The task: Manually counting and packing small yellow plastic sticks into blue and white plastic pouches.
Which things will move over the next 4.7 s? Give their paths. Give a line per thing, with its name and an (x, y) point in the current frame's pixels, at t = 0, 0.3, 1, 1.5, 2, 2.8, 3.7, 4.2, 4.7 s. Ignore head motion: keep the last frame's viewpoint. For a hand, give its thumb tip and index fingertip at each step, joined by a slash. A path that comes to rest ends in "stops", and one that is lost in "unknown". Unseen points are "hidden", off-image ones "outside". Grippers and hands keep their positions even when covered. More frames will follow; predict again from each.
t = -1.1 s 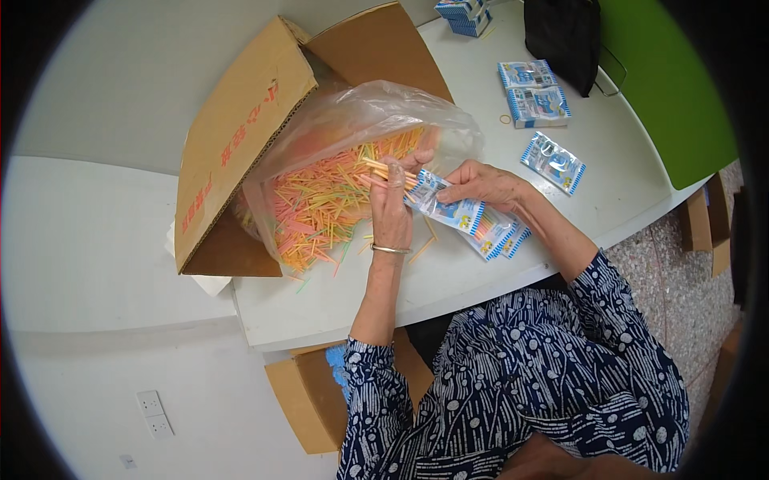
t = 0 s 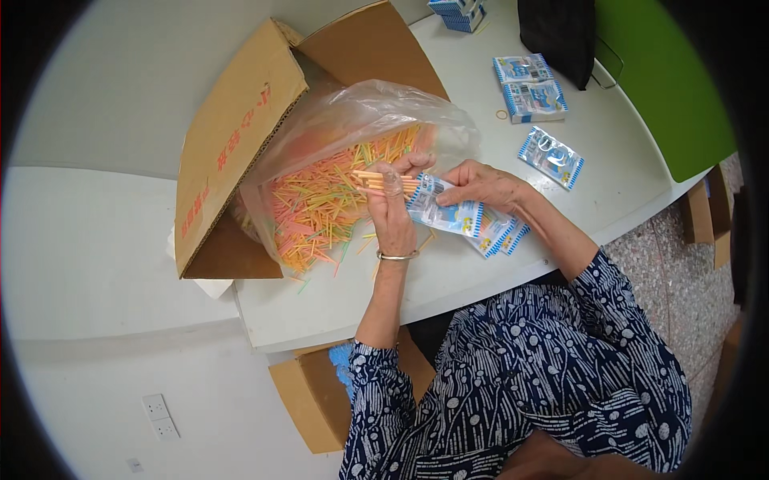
blue and white plastic pouch: (446, 206) (450, 200) (454, 206) (457, 209) (431, 184) (422, 175) (461, 202) (457, 212) (453, 213)
bunch of yellow and orange plastic sticks: (384, 182) (385, 180) (394, 181) (405, 181) (386, 160) hidden hidden hidden hidden
small bunch of yellow plastic sticks: hidden hidden hidden hidden hidden hidden hidden (378, 217) (364, 195)
left hand: (386, 168)/(415, 158) (383, 164)/(412, 156) (389, 165)/(421, 156) (406, 173)/(424, 176) (382, 152)/(408, 145) (407, 162)/(405, 156) (379, 247)/(379, 240) (381, 230)/(381, 228) (378, 211)/(364, 190)
right hand: (439, 200)/(436, 206) (448, 193)/(451, 196) (453, 199)/(454, 208) (453, 202)/(454, 211) (434, 171)/(424, 175) (431, 165)/(417, 161) (461, 198)/(452, 196) (459, 207)/(455, 211) (455, 206)/(451, 210)

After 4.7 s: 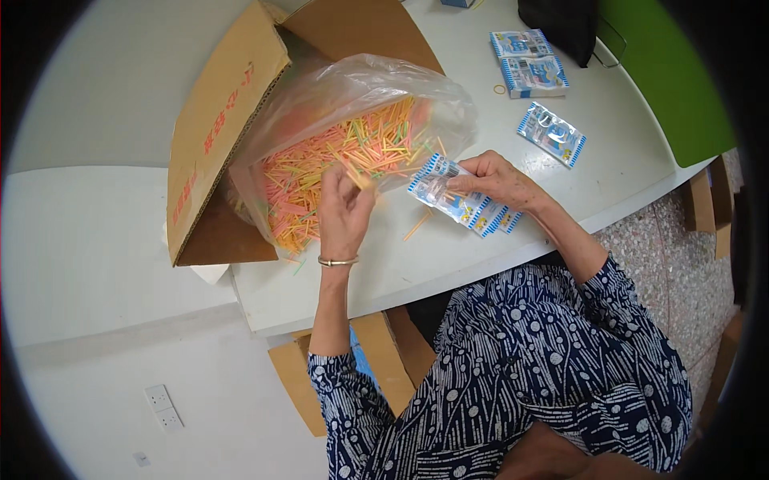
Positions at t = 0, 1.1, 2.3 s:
small bunch of yellow plastic sticks: (354, 174) (412, 170) hidden
left hand: (370, 190)/(354, 168) (397, 168)/(403, 159) (439, 186)/(424, 167)
right hand: (450, 184)/(446, 188) (453, 179)/(439, 179) (466, 200)/(459, 195)

